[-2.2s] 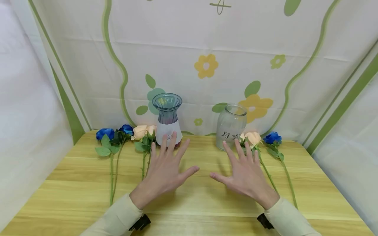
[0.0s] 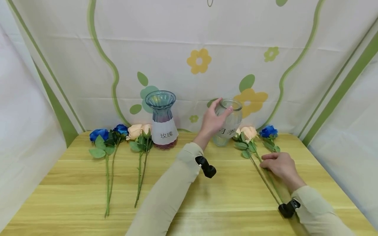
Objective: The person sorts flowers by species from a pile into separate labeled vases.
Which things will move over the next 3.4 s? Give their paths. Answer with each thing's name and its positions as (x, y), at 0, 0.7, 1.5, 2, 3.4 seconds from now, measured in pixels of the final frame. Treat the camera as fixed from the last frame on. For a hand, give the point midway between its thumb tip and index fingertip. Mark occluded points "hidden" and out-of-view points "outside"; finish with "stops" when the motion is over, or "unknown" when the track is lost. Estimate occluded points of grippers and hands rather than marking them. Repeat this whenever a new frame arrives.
peach rose with light green stem: (256, 153) (267, 135) (299, 126) (297, 117) (276, 90)
right hand: (263, 162) (267, 142) (291, 124) (295, 115) (259, 93)

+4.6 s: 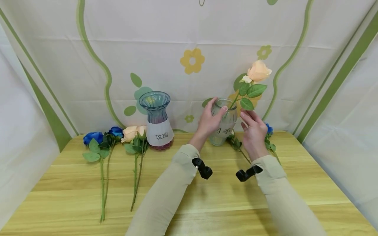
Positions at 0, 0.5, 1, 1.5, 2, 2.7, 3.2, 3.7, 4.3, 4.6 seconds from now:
peach rosebud with dark leaves: (243, 154) (243, 154) (243, 154) (243, 154) (243, 154) (246, 147) (261, 141) (279, 133) (294, 125) (294, 122)
right hand: (245, 108) (255, 128) (253, 149) (253, 161) (251, 162) (253, 155) (261, 143) (267, 136) (281, 121) (283, 117)

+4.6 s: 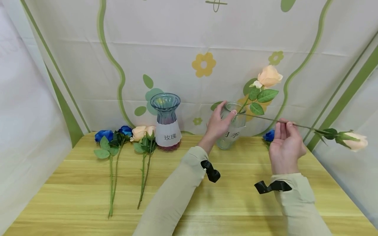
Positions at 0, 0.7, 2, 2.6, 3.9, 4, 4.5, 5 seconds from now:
peach rosebud with dark leaves: (306, 128) (303, 114) (273, 97) (257, 99) (251, 103) stops
right hand: (293, 122) (280, 109) (250, 104) (249, 110) (243, 129) stops

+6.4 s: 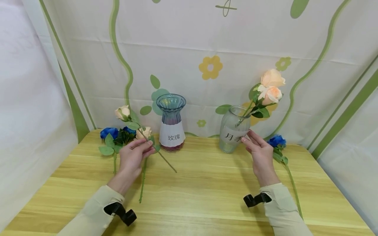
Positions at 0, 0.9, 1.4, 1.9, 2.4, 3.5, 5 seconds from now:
small peach rose with dark leaves: (143, 134) (146, 118) (162, 115) (183, 107) (192, 99) (220, 94) (231, 106)
left hand: (149, 141) (164, 119) (180, 113) (197, 106) (206, 100) (229, 101) (194, 124)

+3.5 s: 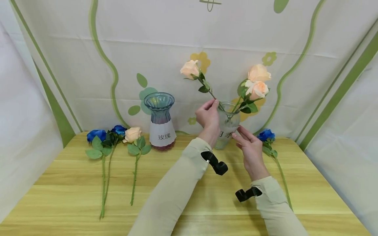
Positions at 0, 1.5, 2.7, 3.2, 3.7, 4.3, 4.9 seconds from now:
small peach rose with dark leaves: (209, 91) (220, 103) stops
full peach rose with light green stem: (137, 156) (137, 156) (137, 156) (137, 156) (137, 161) (134, 148) (141, 137)
left hand: (217, 98) (183, 122) (132, 164) (135, 163) (138, 164) (137, 146) (145, 133)

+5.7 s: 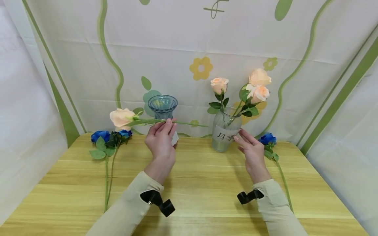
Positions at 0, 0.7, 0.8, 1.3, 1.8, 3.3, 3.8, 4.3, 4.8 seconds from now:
full peach rose with light green stem: (155, 122) (179, 101) (180, 99) (198, 91) (218, 99) (224, 111) stops
left hand: (168, 119) (194, 102) (194, 100) (210, 95) (225, 105) (183, 120) (147, 97) (152, 98) (153, 98)
right hand: (240, 132) (239, 132) (240, 132) (240, 132) (240, 132) (240, 132) (239, 132) (251, 133) (283, 151)

